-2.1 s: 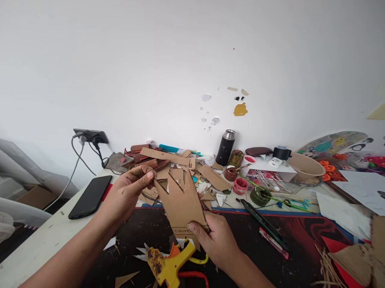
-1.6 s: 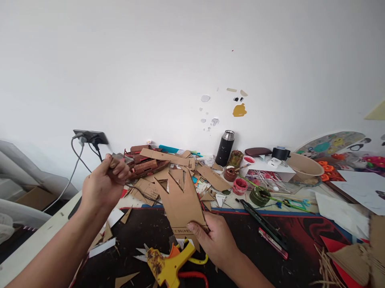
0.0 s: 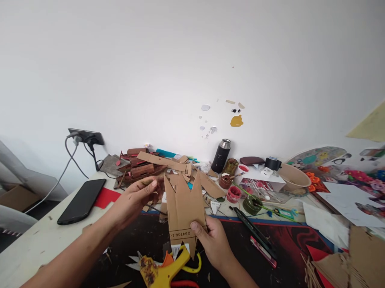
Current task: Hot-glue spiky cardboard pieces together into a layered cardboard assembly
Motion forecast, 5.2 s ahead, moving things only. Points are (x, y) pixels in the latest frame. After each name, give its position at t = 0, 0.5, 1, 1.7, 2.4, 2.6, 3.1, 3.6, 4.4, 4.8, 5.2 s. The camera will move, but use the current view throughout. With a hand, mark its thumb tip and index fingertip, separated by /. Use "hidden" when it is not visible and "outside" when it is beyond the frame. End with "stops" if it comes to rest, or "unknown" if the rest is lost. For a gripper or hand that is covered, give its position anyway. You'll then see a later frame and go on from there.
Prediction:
spiky layered cardboard piece: (185, 212) (191, 210) (188, 213) (190, 209) (189, 210) (190, 208) (190, 207) stops
left hand: (158, 182)/(160, 186) (169, 171)/(173, 176) (173, 164)/(172, 170) (178, 163)/(173, 174) (165, 162)/(160, 173) (172, 169)/(169, 182) (174, 167)/(170, 178) (177, 167)/(171, 180) (176, 170)/(168, 180) (169, 167)/(167, 175) (178, 170)/(172, 178)
right hand: (190, 221)/(182, 226) (201, 213)/(191, 219) (198, 215)/(188, 224) (201, 213)/(189, 225) (200, 212)/(190, 222) (198, 211)/(188, 219) (197, 211)/(187, 218) (193, 215)/(187, 227) (194, 214)/(188, 228) (195, 214)/(189, 228) (194, 215)/(186, 226)

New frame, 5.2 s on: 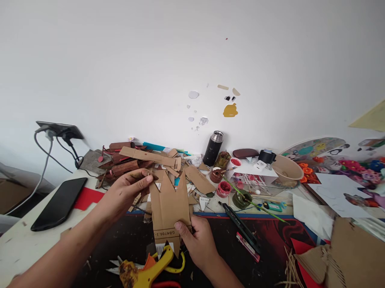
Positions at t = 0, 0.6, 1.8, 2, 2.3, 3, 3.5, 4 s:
spiky layered cardboard piece: (171, 210) (173, 210) (158, 186) (159, 190) (160, 190) (156, 186) (157, 187) (157, 177)
left hand: (156, 176)/(152, 181) (142, 170)/(153, 172) (146, 199)/(166, 186) (149, 201)/(171, 190) (152, 202)/(174, 193) (147, 199)/(170, 191) (147, 199)/(171, 192) (147, 185)/(158, 177)
right hand: (175, 221)/(170, 229) (178, 219)/(174, 229) (184, 211)/(182, 211) (185, 210)/(183, 208) (189, 204)/(186, 214) (185, 204)/(185, 218) (182, 206)/(184, 220) (188, 202)/(186, 216)

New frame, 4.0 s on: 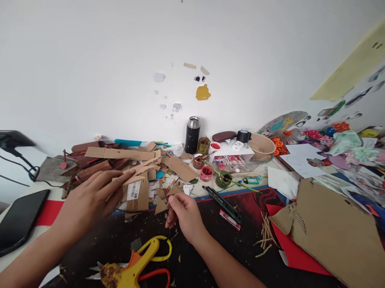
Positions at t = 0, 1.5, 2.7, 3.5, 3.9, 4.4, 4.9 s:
spiky layered cardboard piece: (131, 174) (164, 228) (157, 220) (156, 222) stops
left hand: (120, 184)/(133, 173) (148, 194)/(151, 202) (141, 182)/(136, 198) (138, 181)/(135, 198) (135, 178)/(132, 190) (131, 174)/(123, 183) (132, 180)/(129, 190)
right hand: (167, 193)/(169, 206) (168, 197)/(159, 209) (165, 200)/(162, 210) (164, 202)/(165, 215) (162, 203)/(161, 214) (162, 203)/(162, 216) (161, 205)/(163, 218)

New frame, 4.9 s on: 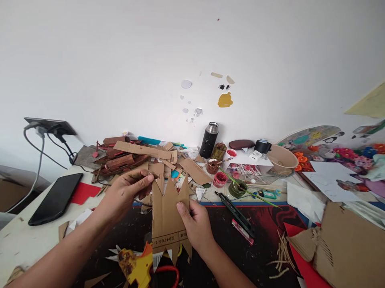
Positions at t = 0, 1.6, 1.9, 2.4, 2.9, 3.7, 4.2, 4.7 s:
spiky layered cardboard piece: (170, 218) (188, 222) (188, 222) (173, 228) (167, 227) (163, 232) (164, 227) (167, 222)
left hand: (156, 175)/(150, 183) (152, 176)/(149, 196) (160, 186)/(161, 197) (161, 197)/(157, 194) (149, 187)/(149, 194) (139, 175)/(131, 189) (122, 158)/(112, 177) (163, 198)/(170, 192)
right hand: (177, 203)/(176, 216) (191, 193)/(181, 210) (189, 194)/(180, 210) (181, 202)/(174, 219) (177, 204)/(175, 221) (172, 209)/(173, 225) (174, 206)/(176, 222) (178, 202)/(174, 216)

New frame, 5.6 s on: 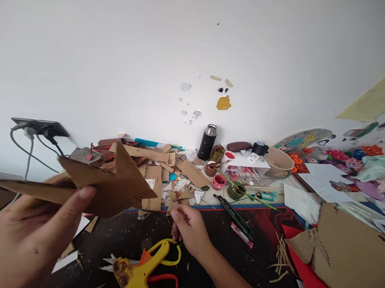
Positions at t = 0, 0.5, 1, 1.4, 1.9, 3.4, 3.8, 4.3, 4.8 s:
spiky layered cardboard piece: (96, 186) (139, 192) (142, 197) (143, 186) (138, 182) (126, 167) (105, 162) (125, 169) (127, 173)
yellow hot glue gun: (137, 270) (137, 270) (137, 270) (137, 270) (126, 280) (157, 222) (155, 198) (179, 198) (179, 198)
left hand: (99, 183)/(92, 175) (147, 192)/(154, 185) (144, 202)/(165, 190) (146, 197)/(163, 186) (147, 187)/(158, 179) (127, 174)/(141, 165) (114, 176)/(130, 157) (132, 178)/(148, 164) (138, 183)/(154, 171)
right hand: (170, 207)/(168, 217) (170, 208)/(169, 218) (167, 211)/(166, 221) (165, 217)/(162, 225) (134, 274)/(143, 252) (170, 210)/(159, 224) (171, 192)/(161, 218) (180, 193)/(170, 208) (177, 194)/(171, 215)

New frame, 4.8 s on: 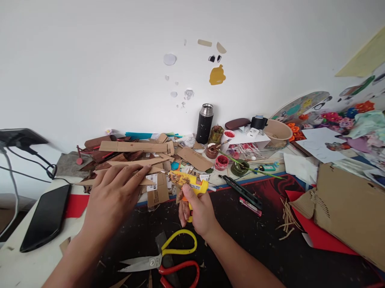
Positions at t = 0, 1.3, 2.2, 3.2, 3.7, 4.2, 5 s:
spiky layered cardboard piece: (125, 171) (113, 173) (127, 171) (130, 175) (134, 173) (141, 173) (141, 174)
yellow hot glue gun: (189, 187) (189, 186) (190, 188) (182, 197) (185, 198) (182, 199) (180, 200)
left hand: (140, 179)/(154, 163) (134, 179)/(148, 167) (135, 177)/(148, 170) (123, 174)/(125, 167) (133, 177)/(140, 175) (136, 179)/(144, 179) (138, 177)/(146, 180)
right hand: (185, 183)/(181, 203) (183, 183)/(180, 200) (184, 186)/(179, 204) (180, 199)/(170, 217) (182, 200)/(168, 217) (179, 199)/(169, 219) (177, 202)/(170, 221)

